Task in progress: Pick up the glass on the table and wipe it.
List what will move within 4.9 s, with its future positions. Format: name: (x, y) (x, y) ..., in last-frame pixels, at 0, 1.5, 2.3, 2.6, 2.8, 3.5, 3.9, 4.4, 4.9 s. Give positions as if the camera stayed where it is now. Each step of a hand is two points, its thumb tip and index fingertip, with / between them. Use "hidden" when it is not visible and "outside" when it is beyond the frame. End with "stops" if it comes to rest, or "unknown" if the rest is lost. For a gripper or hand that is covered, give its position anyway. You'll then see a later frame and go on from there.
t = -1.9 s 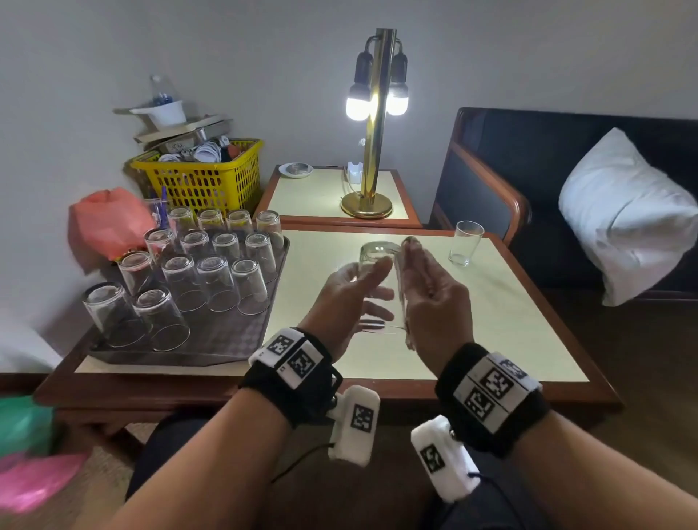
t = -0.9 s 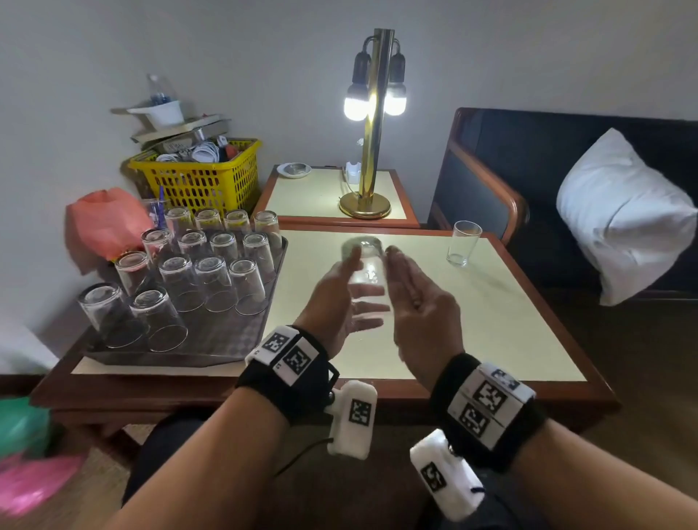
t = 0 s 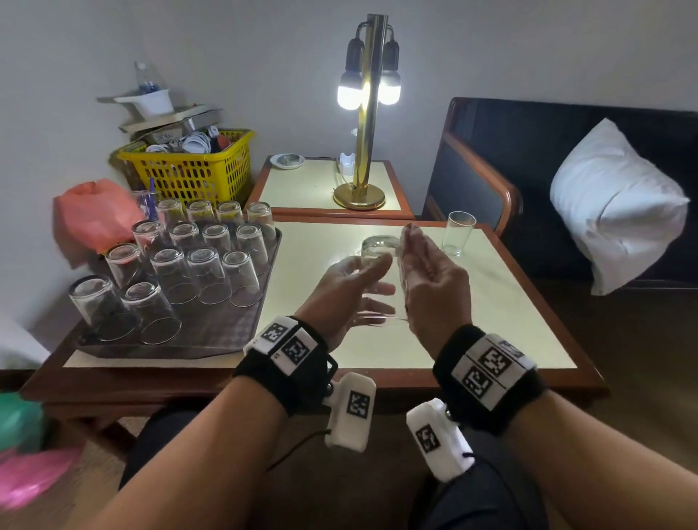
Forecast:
clear drinking glass: (382, 276) (351, 266) (347, 263) (352, 262) (363, 263) (377, 277) (367, 264) (383, 283) (376, 280)
small pink cloth: (406, 260) (379, 273) (377, 273) (380, 277) (386, 266) (402, 266) (392, 264) (408, 261) (400, 266)
left hand: (383, 248)/(381, 264) (357, 232)/(369, 255) (357, 234)/(364, 252) (351, 232)/(363, 256) (366, 236)/(369, 253) (379, 245)/(382, 268) (376, 237)/(375, 258) (391, 258)/(385, 273) (375, 250)/(378, 269)
right hand: (403, 246)/(409, 225) (380, 271)/(381, 242) (377, 267)/(381, 241) (378, 271)/(382, 245) (387, 260)/(393, 236) (402, 257)/(406, 235) (396, 257)/(401, 233) (403, 255)/(409, 232) (400, 253)/(404, 235)

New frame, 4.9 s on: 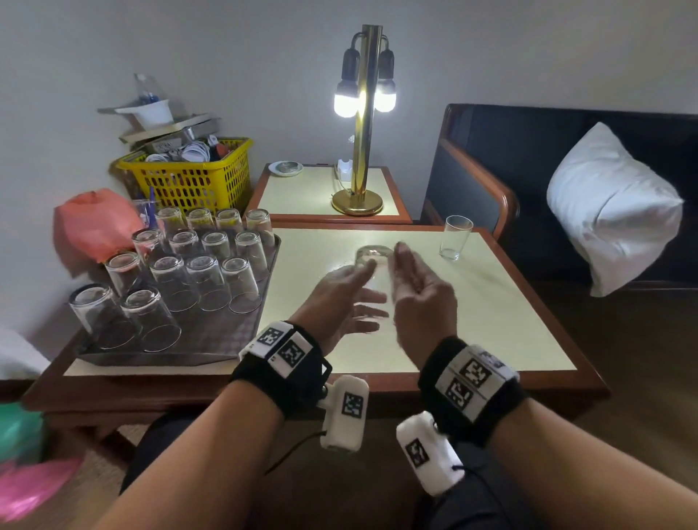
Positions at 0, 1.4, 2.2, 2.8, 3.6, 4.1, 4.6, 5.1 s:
clear drinking glass: (374, 285) (378, 282) (385, 293) (374, 286) (376, 282) (382, 289) (361, 286) (365, 303)
small pink cloth: (397, 271) (403, 261) (408, 273) (398, 272) (400, 271) (407, 263) (381, 278) (389, 260)
left hand: (372, 255)/(376, 274) (377, 257)/(377, 274) (383, 265)/(381, 279) (380, 262)/(378, 270) (376, 254)/(372, 270) (382, 261)/(380, 273) (358, 252)/(370, 265) (391, 281)/(368, 274)
right hand: (396, 258)/(401, 240) (397, 250)/(402, 231) (405, 259)/(408, 242) (395, 266)/(402, 243) (394, 267)/(402, 243) (402, 251)/(408, 232) (382, 265)/(385, 244) (382, 245)/(380, 246)

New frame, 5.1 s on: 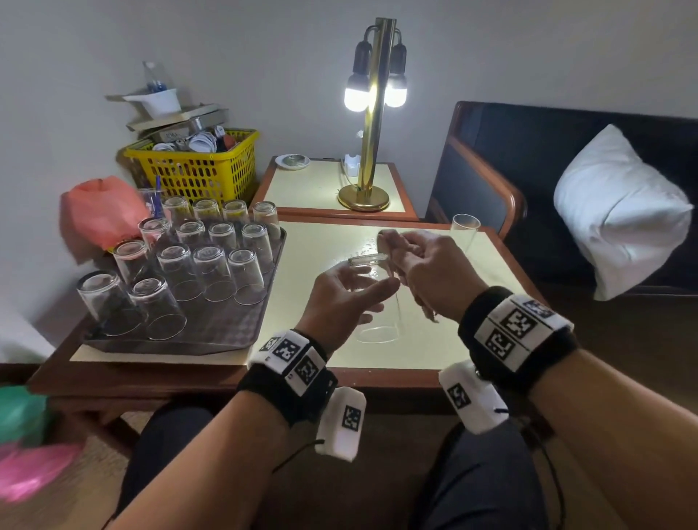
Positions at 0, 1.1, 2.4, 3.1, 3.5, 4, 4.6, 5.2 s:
clear drinking glass: (374, 297) (368, 302) (375, 298) (369, 300) (389, 296) (386, 301) (377, 298) (327, 291)
small pink cloth: (399, 256) (375, 281) (380, 279) (383, 281) (393, 275) (390, 278) (379, 277) (376, 302)
left hand: (401, 276)/(377, 269) (392, 311)/(366, 270) (398, 310)/(368, 270) (394, 309)/(366, 270) (410, 308)/(384, 265) (405, 311)/(378, 268) (399, 307)/(373, 270) (313, 259)/(305, 270)
right hand: (392, 240)/(390, 241) (377, 304)/(364, 280) (387, 301)/(375, 275) (394, 302)/(379, 279) (397, 298)/(388, 271) (393, 296)/(386, 269) (376, 298)/(371, 272) (375, 301)/(386, 282)

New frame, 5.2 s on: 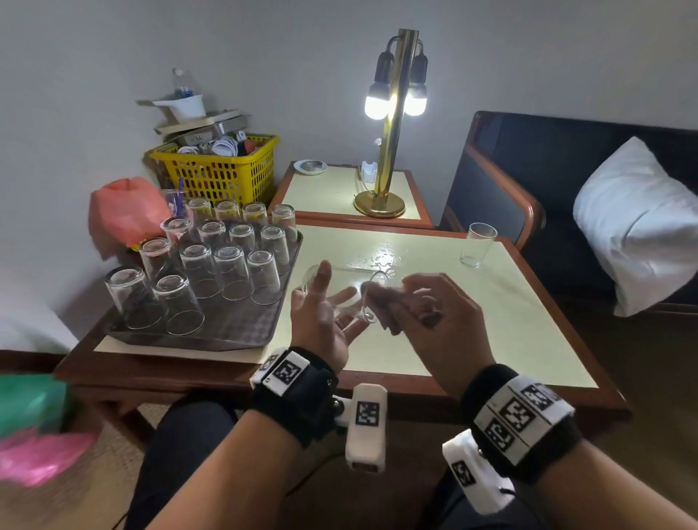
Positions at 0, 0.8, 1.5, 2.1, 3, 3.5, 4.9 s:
clear drinking glass: (344, 293) (380, 301) (388, 286) (385, 297) (386, 291) (382, 296) (378, 299)
small pink cloth: (393, 306) (388, 305) (390, 290) (391, 303) (390, 297) (388, 302) (389, 307)
left hand: (332, 261)/(322, 272) (372, 273)/(359, 274) (378, 258)/(353, 258) (384, 261)/(358, 248) (390, 263)/(358, 252) (384, 267)/(359, 256) (379, 277)/(355, 266)
right hand: (392, 304)/(403, 286) (372, 350)/(362, 291) (388, 331)/(366, 263) (390, 337)/(356, 281) (382, 341)/(360, 277) (380, 347)/(356, 280) (373, 355)/(349, 283)

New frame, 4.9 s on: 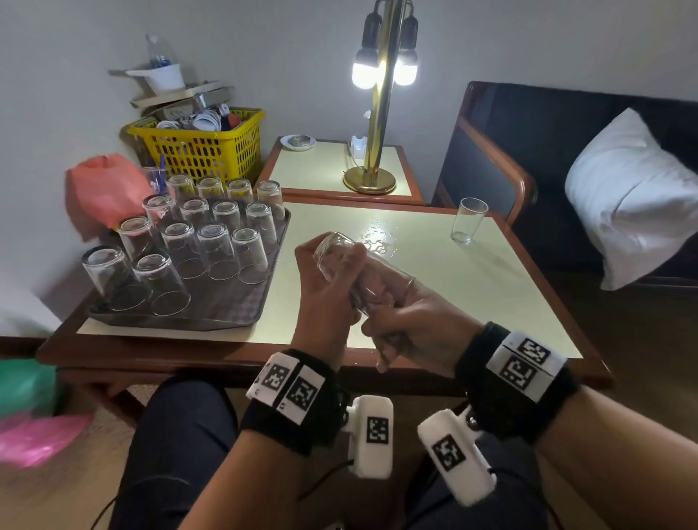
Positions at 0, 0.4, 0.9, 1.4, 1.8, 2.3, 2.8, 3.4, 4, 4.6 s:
clear drinking glass: (363, 273) (355, 264) (362, 268) (363, 256) (359, 264) (361, 250) (372, 237) (380, 224) (375, 238) (365, 251)
small pink cloth: (374, 281) (372, 273) (373, 275) (377, 265) (371, 272) (373, 259) (385, 246) (391, 231) (384, 250) (374, 260)
left hand: (364, 250)/(340, 240) (361, 232)/(331, 230) (373, 240)/(340, 231) (377, 235)/(343, 218) (371, 235)/(340, 218) (365, 225)/(342, 214) (376, 211)/(346, 201) (385, 202)/(360, 188) (381, 214)/(351, 199) (371, 215)/(344, 210)
right hand: (358, 330)/(333, 257) (349, 323)/(326, 261) (356, 326)/(334, 266) (357, 314)/(337, 264) (349, 322)/(326, 264) (355, 319)/(330, 242) (367, 297)/(341, 251) (369, 290)/(349, 228) (375, 302)/(335, 232) (363, 312)/(334, 240)

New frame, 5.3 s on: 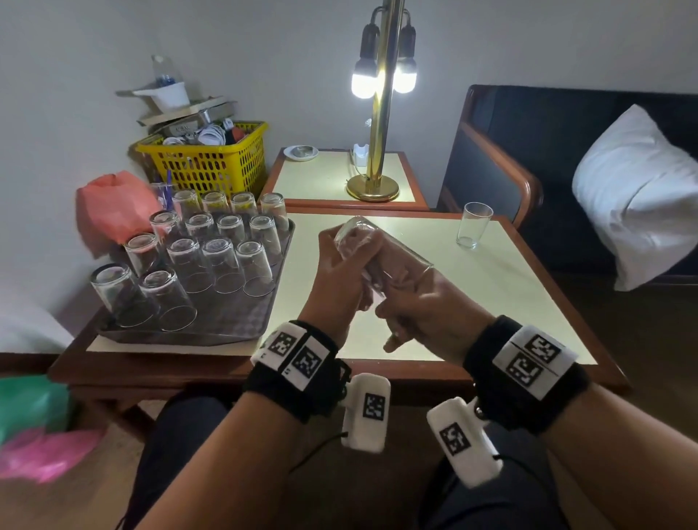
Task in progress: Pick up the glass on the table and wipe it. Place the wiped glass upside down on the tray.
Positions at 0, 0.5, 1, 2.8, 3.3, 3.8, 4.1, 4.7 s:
clear drinking glass: (382, 258) (318, 258) hidden hidden hidden (210, 302) stops
clear drinking glass: (473, 225) (473, 225) (473, 225) (473, 225) (462, 227) (445, 231) (430, 234) (392, 248)
small pink cloth: (389, 264) (398, 304) hidden hidden hidden hidden (529, 266) (444, 230)
left hand: (377, 232)/(361, 233) (312, 218)/(286, 233) unknown
right hand: (376, 314)/(357, 252) (393, 321)/(378, 288) unknown

